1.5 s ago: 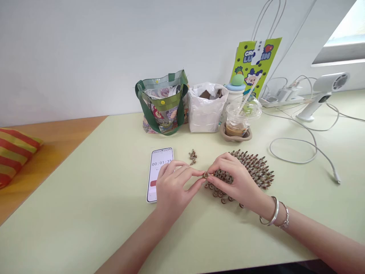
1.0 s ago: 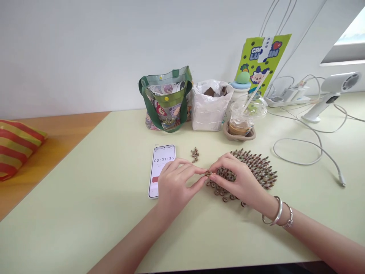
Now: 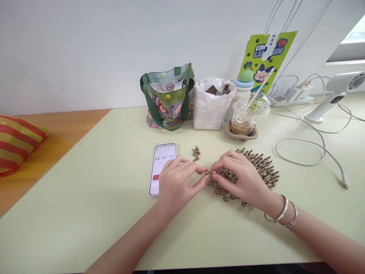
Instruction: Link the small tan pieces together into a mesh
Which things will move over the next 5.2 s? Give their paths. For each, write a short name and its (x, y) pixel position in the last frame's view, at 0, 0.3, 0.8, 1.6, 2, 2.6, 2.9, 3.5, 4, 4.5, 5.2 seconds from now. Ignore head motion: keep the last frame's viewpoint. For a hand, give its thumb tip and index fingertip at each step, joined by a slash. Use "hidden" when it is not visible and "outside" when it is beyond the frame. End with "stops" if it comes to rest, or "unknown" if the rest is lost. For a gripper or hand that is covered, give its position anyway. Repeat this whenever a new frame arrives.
small tan piece: (209, 173) (209, 169) (209, 175) (210, 177) (210, 179) (211, 178) (212, 175) (211, 177) (211, 173) (216, 156) hidden
left hand: (204, 173)/(204, 173) (202, 171)/(202, 171) (208, 176)/(204, 176) (209, 177)/(205, 180) (210, 178)/(204, 181) (210, 177)/(205, 180) (210, 176)/(204, 178) (210, 178)/(205, 178) (210, 175)/(205, 175) (206, 174)/(211, 176) (204, 174)/(209, 176)
right hand: (215, 176)/(214, 174) (218, 170)/(217, 167) (212, 177)/(213, 175) (213, 178)/(216, 181) (213, 178)/(216, 183) (213, 179)/(218, 180) (213, 177)/(214, 174) (214, 177)/(214, 179) (216, 174)/(216, 173) (220, 155)/(222, 154) (205, 152)/(203, 151)

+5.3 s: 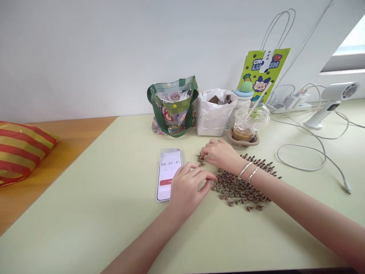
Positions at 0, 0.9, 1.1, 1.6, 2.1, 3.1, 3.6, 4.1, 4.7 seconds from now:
small tan piece: (202, 159) (213, 177) (214, 176) (214, 173) (215, 176) (212, 179) stops
right hand: (207, 158)/(205, 158) (219, 180)/(215, 177) (220, 177)/(216, 175) (223, 170)/(217, 176) (219, 177)/(216, 178) (217, 183)/(214, 177) (217, 184)/(218, 182) (216, 185)/(219, 183) (219, 181)/(218, 180)

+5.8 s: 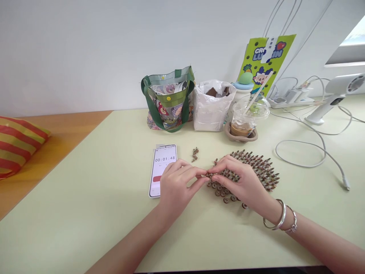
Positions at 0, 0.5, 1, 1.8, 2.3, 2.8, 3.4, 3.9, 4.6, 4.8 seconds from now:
small tan piece: (209, 175) (211, 176) (213, 166) hidden hidden hidden hidden hidden hidden hidden
small tan piece: hidden hidden hidden hidden hidden (199, 150) (208, 174) stops
right hand: (213, 177)/(211, 175) (213, 178)/(211, 174) (218, 165)/(217, 167) (216, 166)/(217, 168) (208, 150)/(205, 148) (203, 150)/(201, 150) (215, 176)/(213, 175) stops

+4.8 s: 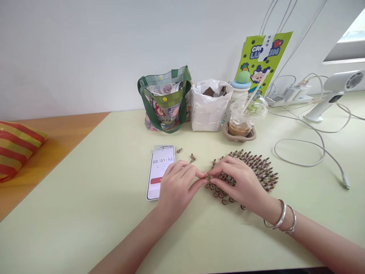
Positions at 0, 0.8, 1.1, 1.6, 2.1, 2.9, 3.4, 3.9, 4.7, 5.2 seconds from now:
small tan piece: (208, 177) (210, 180) (210, 182) (211, 183) (211, 181) (211, 183) (210, 181) (210, 182) (209, 178) (213, 165)
left hand: (206, 178)/(201, 179) (207, 181)/(203, 183) (210, 182)/(205, 185) (211, 184)/(207, 185) (209, 182)/(204, 184) (211, 186)/(205, 189) (211, 183)/(205, 185) (210, 182)/(204, 185) (207, 179)/(205, 180) (204, 177)/(205, 177)
right hand: (213, 179)/(211, 177) (211, 182)/(211, 183) (211, 182)/(212, 186) (213, 180)/(215, 192) (214, 181)/(211, 181) (212, 183)/(213, 189) (213, 181)/(211, 183) (214, 182)/(211, 183) (215, 178)/(211, 176) (219, 164)/(218, 165)

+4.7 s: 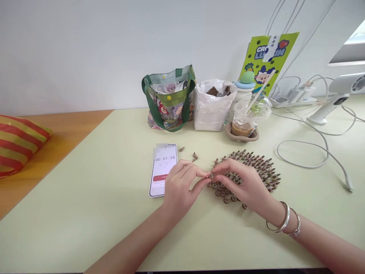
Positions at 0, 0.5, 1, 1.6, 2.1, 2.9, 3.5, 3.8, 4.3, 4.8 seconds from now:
small tan piece: (211, 176) (215, 163) hidden hidden hidden hidden hidden hidden hidden hidden
small tan piece: (195, 155) (195, 155) (195, 155) (196, 155) (207, 173) stops
right hand: (218, 176)/(213, 175) (221, 163)/(221, 163) (209, 162)/(212, 165) (198, 153)/(200, 155) (215, 174)/(213, 175) (212, 177)/(210, 174) (214, 175)/(211, 171) (213, 177)/(211, 176) (212, 178)/(211, 176) (214, 174)/(213, 173)

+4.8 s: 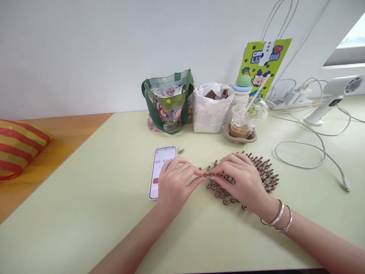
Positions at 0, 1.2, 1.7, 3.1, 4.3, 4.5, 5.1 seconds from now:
left hand: (206, 175)/(201, 175) (208, 179)/(204, 181) (210, 179)/(204, 182) (198, 177)/(201, 177) (209, 180)/(205, 180) stops
right hand: (213, 175)/(213, 175) (212, 178)/(210, 180) (212, 179)/(208, 180) (209, 197)/(212, 194) (214, 179)/(211, 178) (213, 184)/(211, 182) (212, 180)/(211, 181)

